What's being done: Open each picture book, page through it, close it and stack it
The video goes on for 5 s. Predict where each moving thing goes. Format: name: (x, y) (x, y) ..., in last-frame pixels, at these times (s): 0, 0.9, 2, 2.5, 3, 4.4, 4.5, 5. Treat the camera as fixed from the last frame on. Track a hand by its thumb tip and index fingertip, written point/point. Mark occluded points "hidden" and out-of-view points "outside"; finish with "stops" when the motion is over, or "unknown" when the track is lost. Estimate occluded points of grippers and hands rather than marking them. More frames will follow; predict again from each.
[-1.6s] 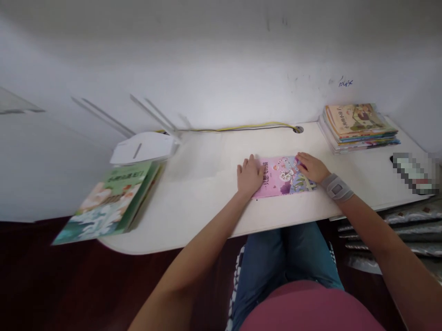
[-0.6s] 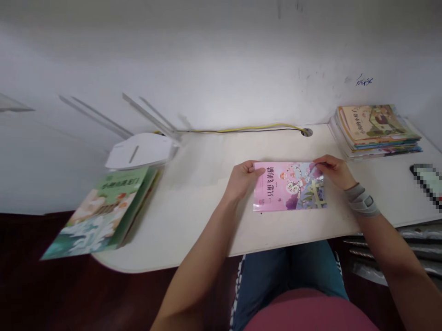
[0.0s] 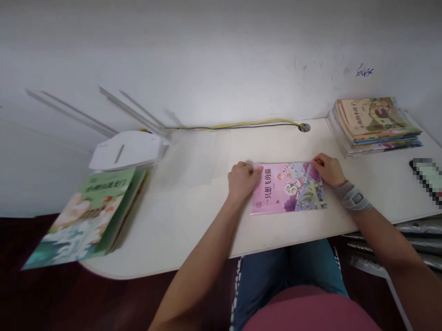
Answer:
pink picture book: (288, 188) (291, 188) (364, 142) (380, 111) (378, 116) stops
clear plastic book cover: hidden hidden hidden hidden (337, 138) (263, 172) (263, 186) (278, 187)
left hand: (259, 168)/(256, 178) (262, 170)/(254, 162) (318, 158)/(312, 144) (363, 118)/(358, 107) (347, 121)/(343, 107) (222, 220)/(220, 186) (215, 220)/(216, 197) (235, 217)/(237, 200)

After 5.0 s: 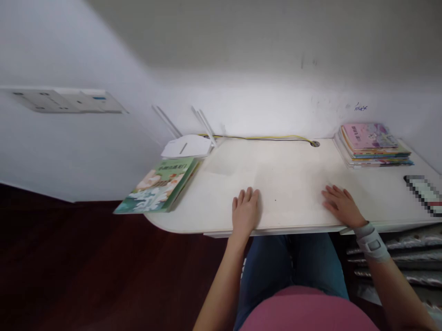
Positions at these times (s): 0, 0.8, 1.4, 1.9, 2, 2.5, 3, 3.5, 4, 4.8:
green picture book: (157, 185) (161, 185) (223, 160) (297, 184) (295, 184) (272, 181) (273, 183) (272, 183) (269, 180) (276, 184)
clear plastic book cover: (290, 184) (326, 185) stops
left hand: (255, 201)/(258, 190) (188, 184)/(171, 178) (203, 164)/(202, 158) (285, 177)/(285, 172) (283, 178)/(283, 173) (257, 179)/(259, 173) (254, 181)/(258, 180) (254, 181)/(256, 178) (252, 171)/(256, 169) (315, 199)/(309, 183)

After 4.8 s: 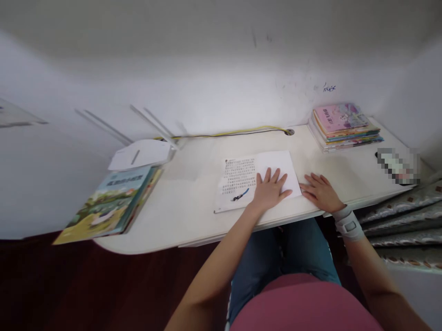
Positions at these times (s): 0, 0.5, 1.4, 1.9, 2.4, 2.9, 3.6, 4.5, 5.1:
green picture book: (256, 180) (255, 182) (258, 183) (259, 185) (261, 186) (260, 183) (261, 183) (264, 182) (271, 181)
left hand: (292, 191)/(286, 175) (291, 190)/(284, 175) (296, 191)/(289, 175) (298, 192)/(290, 176) (299, 194)/(291, 178) (288, 165)/(291, 159) (288, 168)/(289, 160) (290, 191)/(285, 177) (296, 189)/(290, 175)
right hand: (305, 193)/(300, 185) (305, 193)/(300, 185) (301, 193)/(309, 173) (300, 194)/(308, 175) (300, 195)/(306, 174) (301, 195)/(302, 180) stops

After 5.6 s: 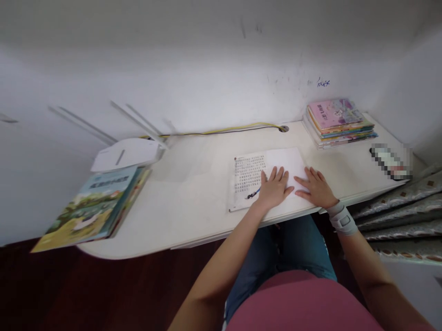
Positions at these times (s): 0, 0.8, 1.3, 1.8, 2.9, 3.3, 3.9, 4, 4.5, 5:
green picture book: (267, 178) (269, 178) (271, 176) (273, 176) (270, 178) (270, 177) (275, 185) (272, 186) (279, 182) (280, 182)
clear plastic book cover: hidden hidden hidden hidden (218, 182) (221, 172) (214, 200) stops
left hand: (293, 187)/(288, 172) (297, 186)/(292, 172) (298, 185)/(294, 172) (244, 188)/(235, 177) (220, 193)/(218, 192) (231, 167)/(228, 172) (200, 207)/(193, 196) (221, 202)/(221, 190) (277, 199)/(264, 185) (273, 199)/(269, 182)

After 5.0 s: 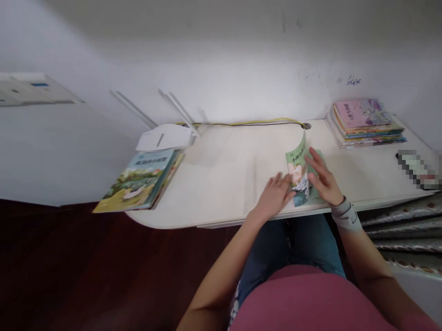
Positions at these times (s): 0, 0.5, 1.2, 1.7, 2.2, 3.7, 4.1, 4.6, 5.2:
clear plastic book cover: (261, 178) (257, 176) (250, 176) (252, 177) (252, 178) (252, 180) (253, 181) (253, 185) (257, 184)
left hand: (294, 192)/(291, 176) (265, 184)/(253, 172) (270, 188)/(252, 172) (263, 183)/(249, 172) (263, 183)/(250, 170) (267, 185)/(252, 167) (262, 183)/(249, 168) (243, 181)/(236, 170) (248, 184)/(246, 175)
right hand: (308, 174)/(300, 158) (279, 185)/(273, 176) (277, 165)/(279, 146) (280, 167)/(285, 156) (281, 168)/(286, 160) (280, 171)/(284, 163) (280, 169)/(283, 159) (278, 168)/(281, 159) (281, 192)/(288, 169)

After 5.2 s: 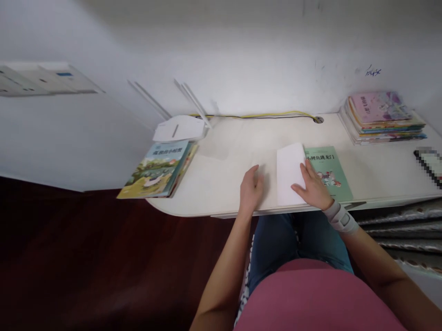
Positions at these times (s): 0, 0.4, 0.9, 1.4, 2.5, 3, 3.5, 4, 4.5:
green picture book: (311, 175) (310, 174) (307, 172) (306, 174) (302, 175) (300, 177) (294, 172) (305, 185) (306, 174)
clear plastic book cover: (269, 177) (269, 176) (266, 176) (267, 177) (260, 182) (257, 181) (260, 193) (296, 205) hidden
left hand: (261, 176)/(258, 167) (261, 176)/(259, 167) (259, 176)/(258, 168) (261, 177)/(259, 168) (254, 181)/(253, 172) (253, 182)/(251, 174) (250, 190)/(246, 173) (292, 204)/(296, 201) (308, 175)/(300, 157)
right hand: (293, 185)/(301, 162) (291, 190)/(298, 164) (291, 179)/(298, 158) (293, 178)/(298, 159) (284, 190)/(290, 167) (282, 192)/(287, 171) (289, 192)/(286, 176) (335, 231)/(315, 193) (335, 181)/(338, 169)

